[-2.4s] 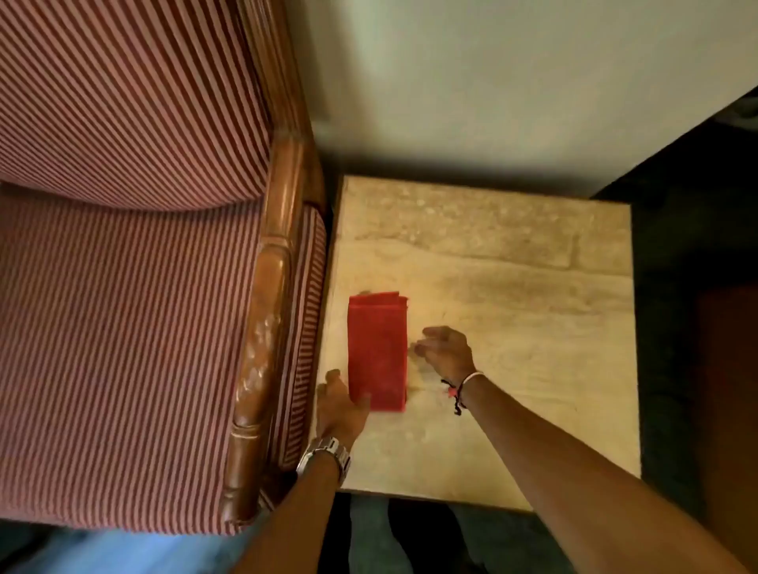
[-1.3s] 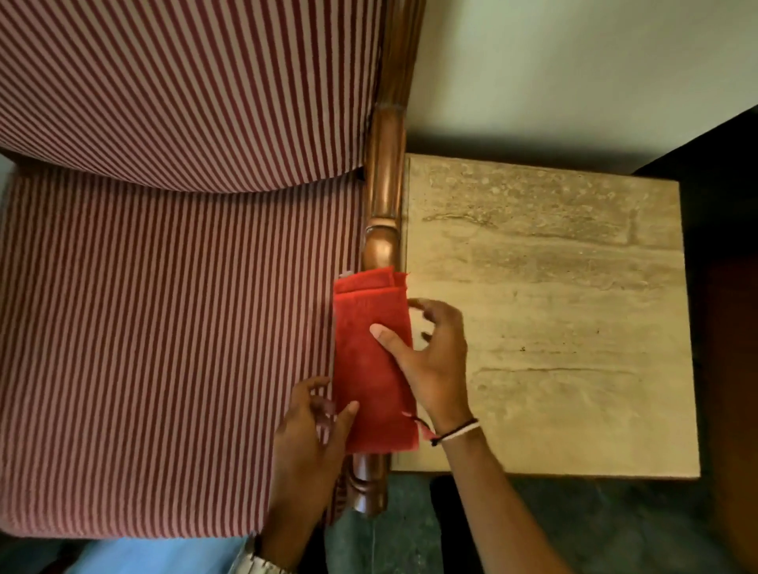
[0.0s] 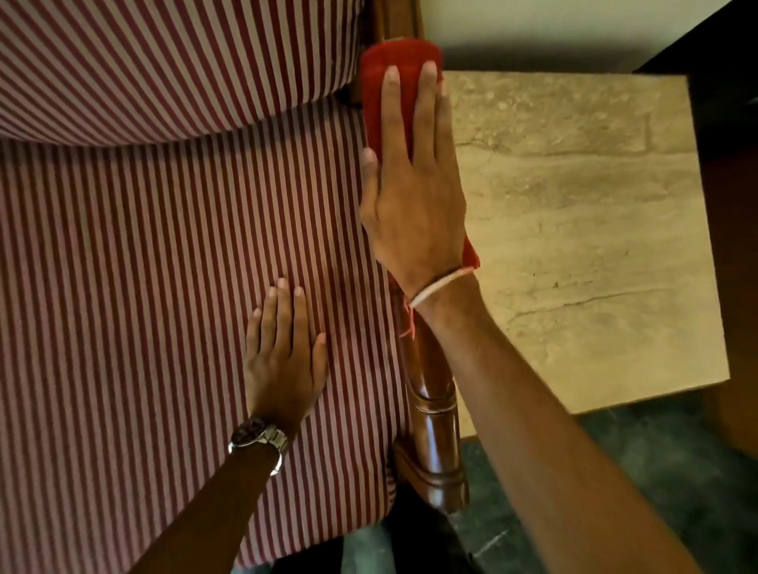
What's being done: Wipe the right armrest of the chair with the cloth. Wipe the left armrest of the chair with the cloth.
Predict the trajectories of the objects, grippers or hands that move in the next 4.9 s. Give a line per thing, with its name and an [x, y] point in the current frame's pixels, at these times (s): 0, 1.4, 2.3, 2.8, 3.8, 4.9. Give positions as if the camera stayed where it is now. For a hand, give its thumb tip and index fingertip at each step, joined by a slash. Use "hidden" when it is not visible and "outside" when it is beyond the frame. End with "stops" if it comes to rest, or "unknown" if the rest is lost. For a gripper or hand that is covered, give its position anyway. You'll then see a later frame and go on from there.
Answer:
folded red cloth: [415, 157] [426, 273] [435, 339] [435, 322] [363, 320] outside
left hand: [316, 330]/[290, 291] [315, 330]/[289, 289] [316, 332]/[290, 292] [317, 332]/[291, 291] [321, 338]/[310, 313] outside
right hand: [379, 147]/[409, 84] [381, 257]/[421, 190] [385, 328]/[414, 261] [384, 307]/[416, 242] [395, 259]/[405, 227] [20, 393]/[38, 334]

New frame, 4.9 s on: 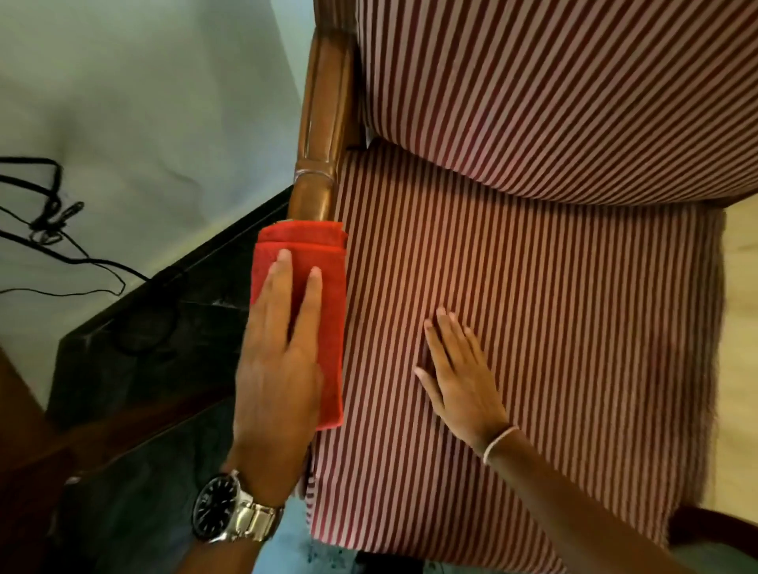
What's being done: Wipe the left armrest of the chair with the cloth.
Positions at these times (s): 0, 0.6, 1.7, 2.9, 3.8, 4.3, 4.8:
folded red cloth: [298, 322] [322, 135] [325, 142] [323, 136] [308, 235] [301, 272] [298, 298]
left hand: [315, 345]/[299, 274] [345, 143]/[324, 81] [351, 159]/[340, 85] [347, 147]/[325, 81] [339, 237]/[320, 179] [328, 284]/[305, 225] [271, 346]/[214, 292]
right hand: [419, 364]/[432, 323] [420, 370]/[429, 324] [420, 370]/[431, 324] [420, 370]/[432, 324] [419, 374]/[432, 326] [418, 370]/[430, 325] [339, 242]/[324, 240]

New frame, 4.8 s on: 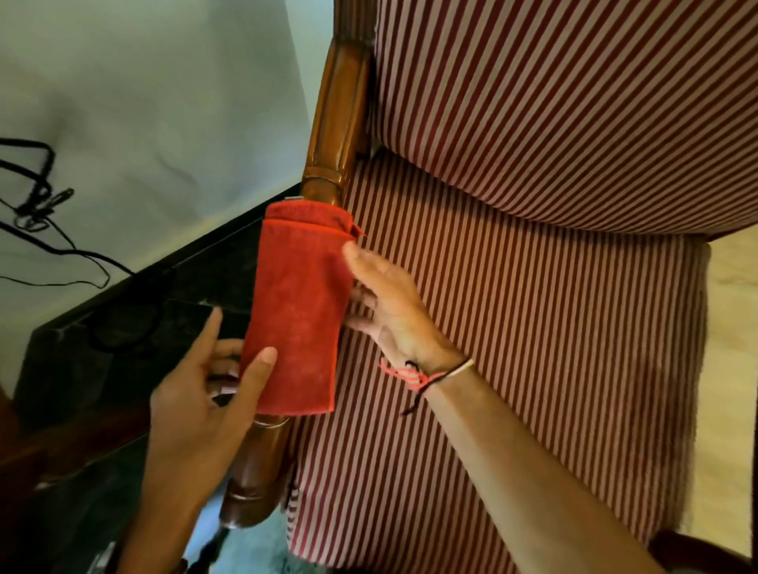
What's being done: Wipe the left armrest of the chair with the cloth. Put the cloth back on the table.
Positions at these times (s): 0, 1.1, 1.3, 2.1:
folded red cloth: [298, 308] outside outside outside
left hand: [268, 357]/[209, 296] outside outside outside
right hand: [344, 253]/[328, 250] outside outside [749, 434]/[744, 394]

